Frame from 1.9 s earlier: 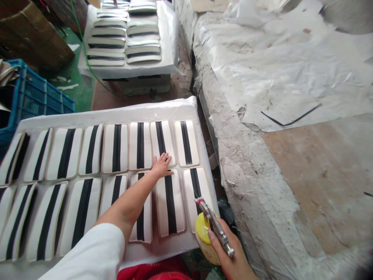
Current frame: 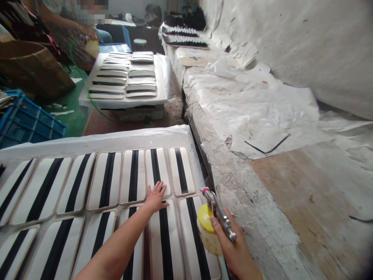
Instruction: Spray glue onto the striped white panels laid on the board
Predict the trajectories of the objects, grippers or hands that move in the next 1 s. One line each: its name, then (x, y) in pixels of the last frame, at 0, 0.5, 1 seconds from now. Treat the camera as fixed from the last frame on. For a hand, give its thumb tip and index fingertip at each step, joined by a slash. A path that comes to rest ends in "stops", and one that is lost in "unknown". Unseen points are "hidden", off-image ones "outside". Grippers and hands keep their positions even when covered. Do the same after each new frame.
metal glue spray gun with yellow-lidded jar: (213, 222) (215, 242) outside
right hand: (212, 218)/(210, 206) (214, 237)/(212, 222) outside/(217, 275)

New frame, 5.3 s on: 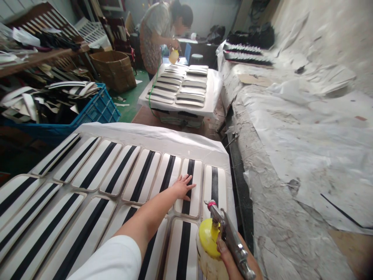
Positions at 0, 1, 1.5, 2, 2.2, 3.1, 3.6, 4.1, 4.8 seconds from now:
metal glue spray gun with yellow-lidded jar: hidden (235, 252) (236, 271) outside outside outside outside outside (212, 241)
left hand: (189, 202)/(195, 185) (190, 202)/(196, 183) (189, 201)/(195, 183) (188, 200)/(192, 184) (187, 202)/(192, 185) (180, 203)/(190, 186) (179, 195)/(185, 183) (167, 200)/(171, 188) (169, 196)/(178, 173)

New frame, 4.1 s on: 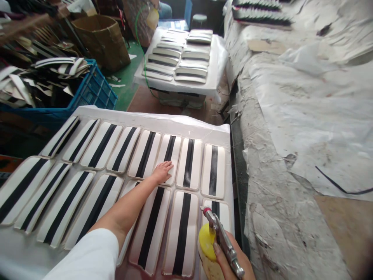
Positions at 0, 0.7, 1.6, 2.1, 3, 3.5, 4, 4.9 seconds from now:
metal glue spray gun with yellow-lidded jar: (216, 245) (209, 203) (202, 217) (200, 245) (202, 211) (201, 247) (204, 232) hidden
left hand: (170, 176)/(173, 166) (171, 172)/(180, 153) (171, 168)/(177, 152) (171, 168)/(176, 152) (174, 169)/(178, 152) (170, 169)/(177, 152) stops
right hand: (215, 245)/(211, 231) (207, 199)/(208, 189) (199, 213)/(198, 206) (198, 246)/(195, 232) (199, 208)/(198, 198) (199, 248)/(198, 233) (203, 231)/(201, 218) unknown

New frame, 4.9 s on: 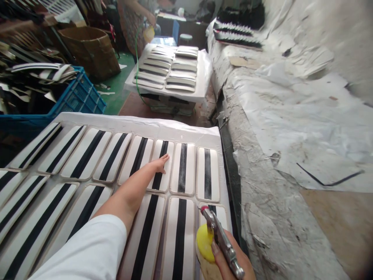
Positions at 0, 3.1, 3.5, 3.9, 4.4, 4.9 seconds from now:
metal glue spray gun with yellow-lidded jar: hidden (154, 215) (158, 198) (152, 192) (149, 187) (158, 194)
left hand: (164, 174)/(170, 157) (159, 180)/(165, 168) unknown

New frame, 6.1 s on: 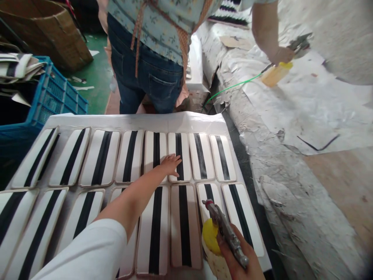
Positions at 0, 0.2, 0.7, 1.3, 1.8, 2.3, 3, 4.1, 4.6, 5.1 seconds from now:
metal glue spray gun with yellow-lidded jar: (220, 239) (222, 250) (221, 238) (223, 261) (208, 258) (201, 247) (197, 212) (199, 216) (210, 201) (215, 207)
left hand: (177, 176)/(182, 161) (177, 177)/(181, 162) (176, 180)/(180, 165) (170, 176)/(174, 169) (163, 174)/(170, 170) (156, 173)/(163, 168) (154, 177)/(160, 173) (152, 179)/(159, 174) stops
right hand: (218, 235)/(215, 221) (219, 246)/(216, 231) (218, 238)/(216, 220) (220, 259)/(216, 242) (206, 262)/(203, 238) (199, 248)/(196, 227) (195, 210)/(193, 197) (196, 214)/(193, 206) (208, 198)/(206, 188) (213, 205)/(211, 193)

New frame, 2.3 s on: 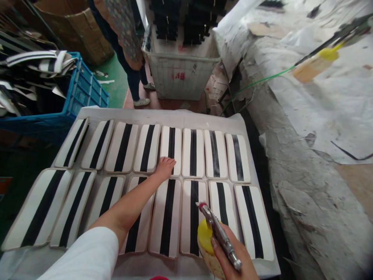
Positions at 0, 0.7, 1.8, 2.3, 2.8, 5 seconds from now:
metal glue spray gun with yellow-lidded jar: (214, 240) (213, 207) (214, 211) (227, 199) (231, 205) (231, 227)
left hand: (170, 166)/(177, 163) (168, 170)/(174, 167) (167, 172)/(173, 168) (165, 174)/(173, 168) (166, 175)/(173, 168) (164, 173)/(170, 168)
right hand: (212, 240)/(209, 221) (210, 205)/(209, 193) (211, 209)/(208, 202) (225, 196)/(223, 186) (230, 203)/(228, 192) (229, 226)/(227, 211)

